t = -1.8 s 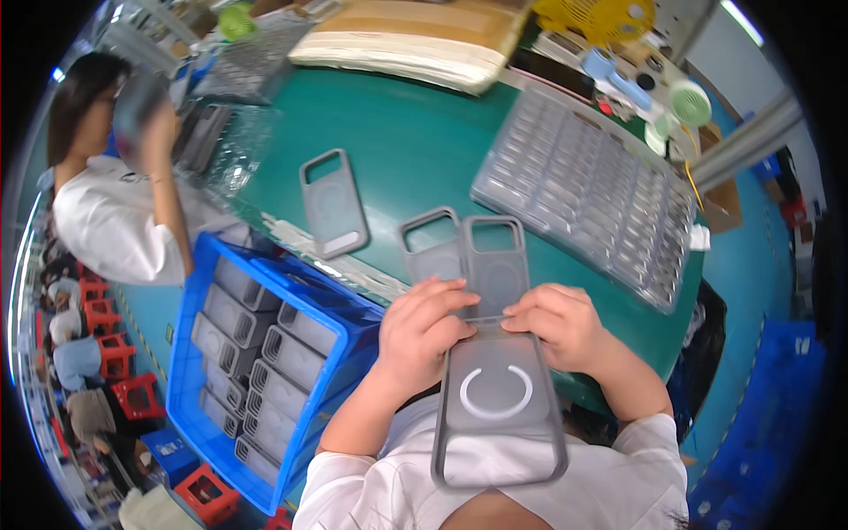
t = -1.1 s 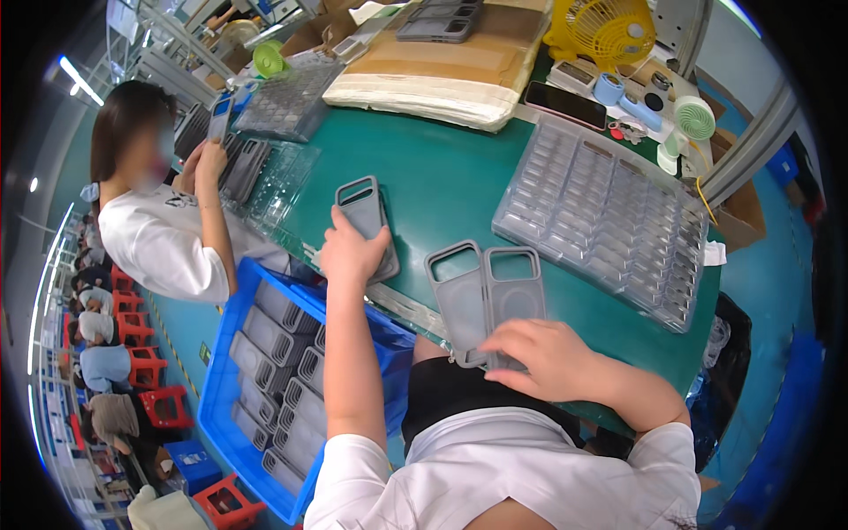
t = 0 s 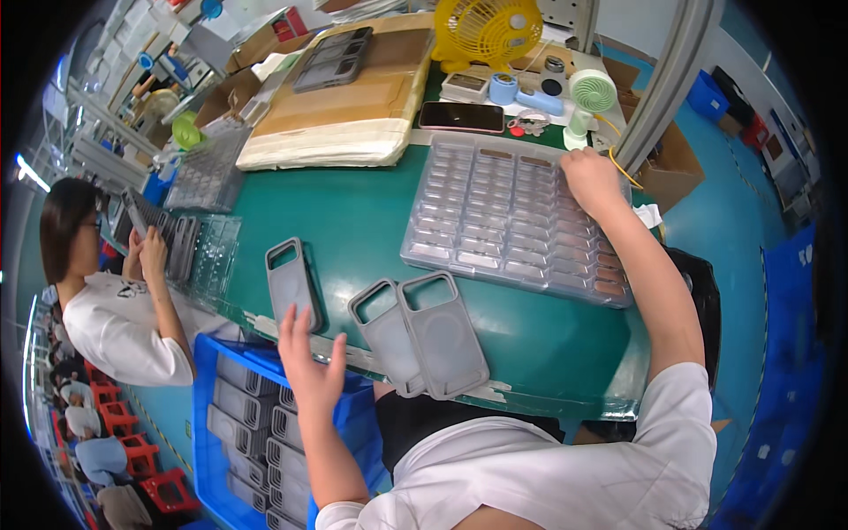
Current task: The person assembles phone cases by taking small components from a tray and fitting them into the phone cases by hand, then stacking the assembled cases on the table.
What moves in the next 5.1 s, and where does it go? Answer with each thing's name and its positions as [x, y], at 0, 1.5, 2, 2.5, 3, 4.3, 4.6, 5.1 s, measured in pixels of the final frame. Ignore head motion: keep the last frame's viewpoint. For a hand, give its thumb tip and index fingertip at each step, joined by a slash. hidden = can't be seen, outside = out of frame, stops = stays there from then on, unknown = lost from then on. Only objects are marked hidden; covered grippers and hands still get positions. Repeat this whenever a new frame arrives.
gray translucent phone case: [444, 334] [441, 332] [441, 329] [457, 325] [472, 423] [478, 444] [476, 445] [476, 452]
small gray kickstand strip: hidden [465, 382] [462, 385] [451, 402] hidden hidden hidden hidden
left hand: [340, 339]/[302, 308] [450, 400]/[450, 378] [453, 401]/[451, 378] [445, 415]/[431, 364] [427, 391]/[427, 373] [429, 402]/[432, 393] [433, 399]/[436, 394] [439, 399]/[445, 409]
right hand: [569, 168]/[570, 167] [486, 365]/[481, 340] [470, 382]/[478, 351] [473, 390]/[462, 341] [469, 372]/[462, 365] [496, 391]/[492, 395] [486, 382]/[479, 379] [490, 381]/[473, 393]

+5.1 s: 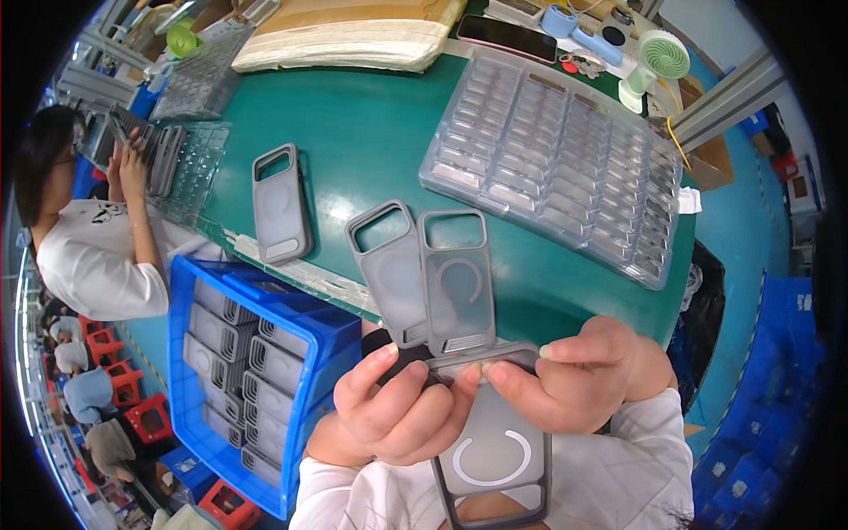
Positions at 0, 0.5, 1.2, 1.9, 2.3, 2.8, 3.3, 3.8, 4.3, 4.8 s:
gray translucent phone case: [490, 441] [492, 445] [494, 450] [495, 449] [492, 444] [433, 264] [262, 193] [276, 195] [276, 196] [282, 183]
left hand: [453, 369]/[460, 385] [463, 428]/[463, 388] [428, 428]/[459, 408] [453, 405]/[477, 418] [434, 377]/[462, 399] [461, 331]/[372, 266] [289, 192]/[228, 177] [303, 203]/[240, 181] [308, 207]/[245, 174] [299, 209]/[261, 149]
right hand: [519, 358]/[499, 373] [515, 373]/[501, 387] [526, 382]/[519, 419] [544, 377]/[549, 413] [518, 345]/[505, 359] [453, 316]/[461, 293] [451, 348]/[445, 307] [459, 346]/[453, 318] [460, 349]/[453, 319] [496, 292]/[502, 260]

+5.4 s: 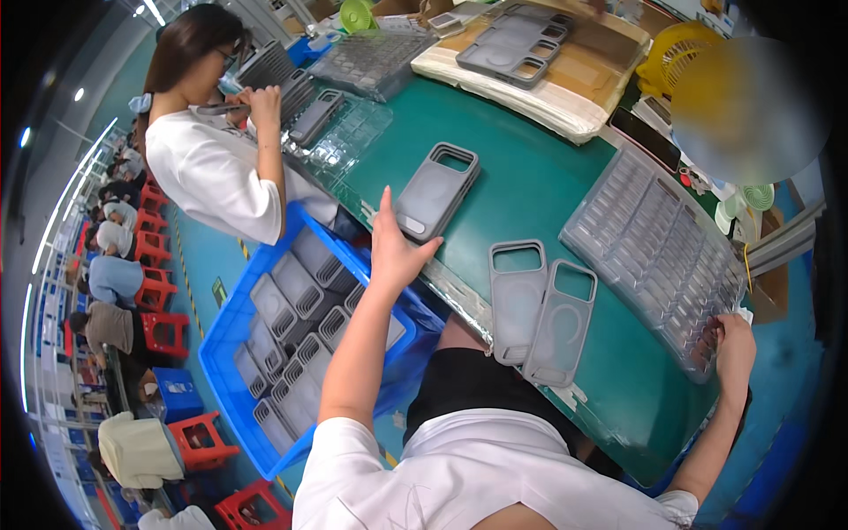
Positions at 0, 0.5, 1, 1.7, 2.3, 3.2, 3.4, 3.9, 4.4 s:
left hand: [437, 241]/[383, 188] [438, 244]/[374, 196] [422, 247]/[374, 202] [538, 374]/[556, 362] [559, 379]/[570, 366] [532, 388]/[544, 368] [528, 384]/[539, 365] [522, 398]/[538, 376] [533, 390]/[541, 325]
right hand: [725, 329]/[721, 318] [724, 326]/[719, 321] [720, 339]/[719, 329] [724, 333]/[722, 313] [571, 376]/[582, 371] [575, 384]/[592, 331] [573, 368]/[585, 330] [579, 352]/[559, 343] [556, 396]/[565, 341]

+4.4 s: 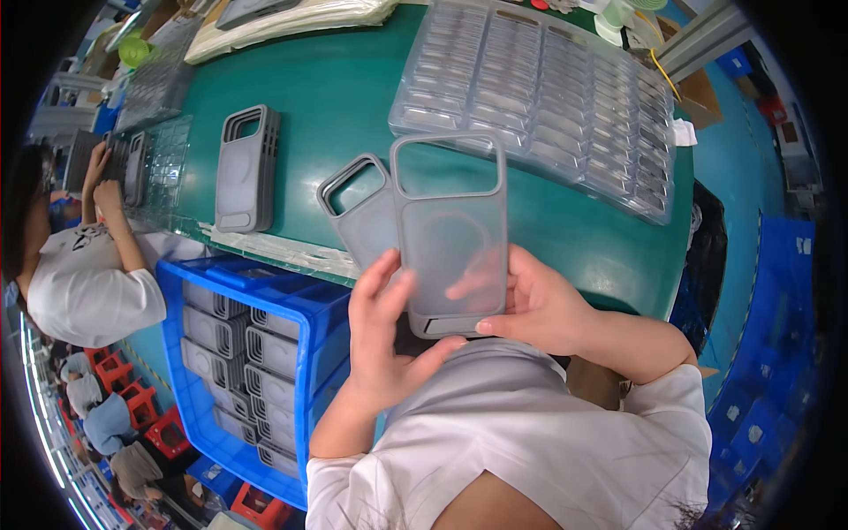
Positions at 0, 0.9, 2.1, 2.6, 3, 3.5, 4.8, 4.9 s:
gray translucent phone case: [452, 238] [463, 214] [486, 372] [522, 407] stops
left hand: [451, 330]/[406, 263] [451, 324]/[411, 284] [435, 299]/[445, 275] [464, 350]/[475, 337] [467, 356]/[477, 348] [462, 341]/[467, 330] [448, 383]/[459, 375] [440, 387]/[454, 387]
right hand: [480, 326]/[459, 256] [494, 300]/[473, 227] [503, 291]/[509, 284] [547, 322]/[563, 331] [548, 331]/[557, 339] [543, 320]/[533, 320] [534, 325]/[539, 352] [533, 323]/[544, 352]

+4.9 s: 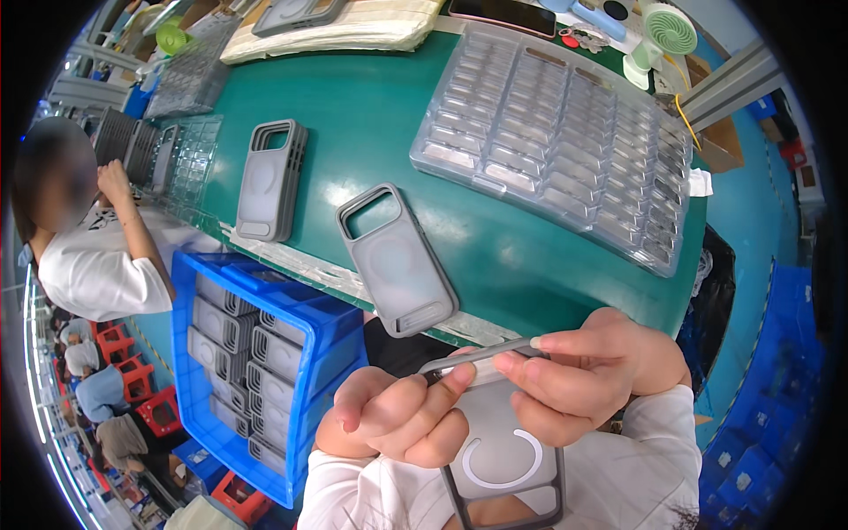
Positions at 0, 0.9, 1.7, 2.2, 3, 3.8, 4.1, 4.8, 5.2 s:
gray translucent phone case: [500, 441] [495, 441] [497, 443] [491, 442] [448, 238] [278, 170] [274, 172] [261, 179] [261, 179]
left hand: [427, 412]/[441, 413] [425, 418]/[435, 407] [440, 395]/[445, 408] [448, 378]/[459, 381] [489, 301]/[371, 208] [295, 193]/[254, 164] [305, 209]/[246, 182] [448, 284]/[389, 227] [472, 311]/[429, 251]
right hand: [520, 366]/[526, 393] [525, 359]/[522, 388] [535, 374]/[555, 385] [527, 350]/[523, 350] [456, 327]/[456, 294] [475, 328]/[466, 305] [519, 270]/[512, 246] [674, 190]/[672, 170] [673, 211]/[670, 185]

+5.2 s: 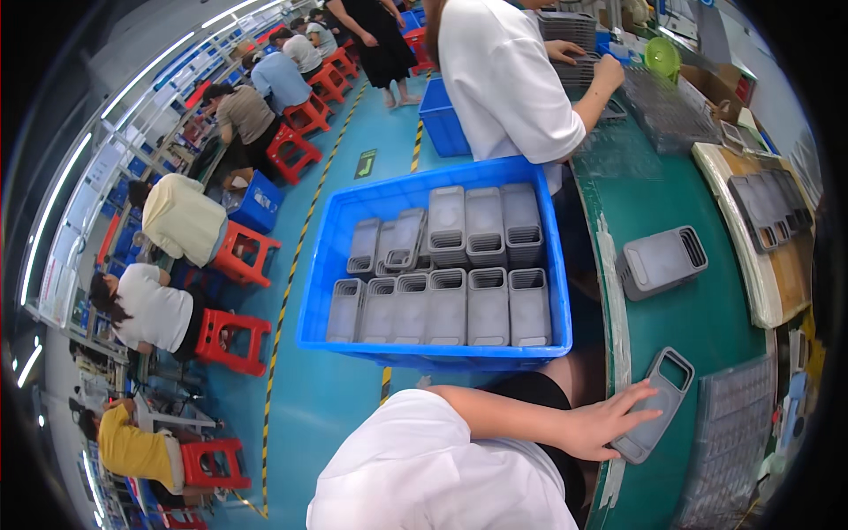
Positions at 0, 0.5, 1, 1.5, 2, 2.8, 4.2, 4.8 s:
gray translucent phone case: [653, 404] [653, 404] [653, 404] [653, 404] [653, 404] [655, 400] [616, 508] [670, 508]
small gray kickstand strip: hidden hidden [641, 450] [624, 440] [619, 440] [616, 439] hidden hidden
left hand: [613, 456]/[660, 410] [595, 432]/[635, 399] [621, 449]/[643, 440] [605, 439]/[620, 428] [599, 439]/[616, 429] [590, 445]/[619, 385] [622, 443]/[633, 442] [646, 458]/[662, 458]
right hand: outside/[704, 528] outside [635, 454]/[648, 443] [636, 459]/[650, 451] [632, 459]/[640, 451] [623, 452]/[655, 433] [640, 466]/[652, 466] [650, 516]/[661, 521]

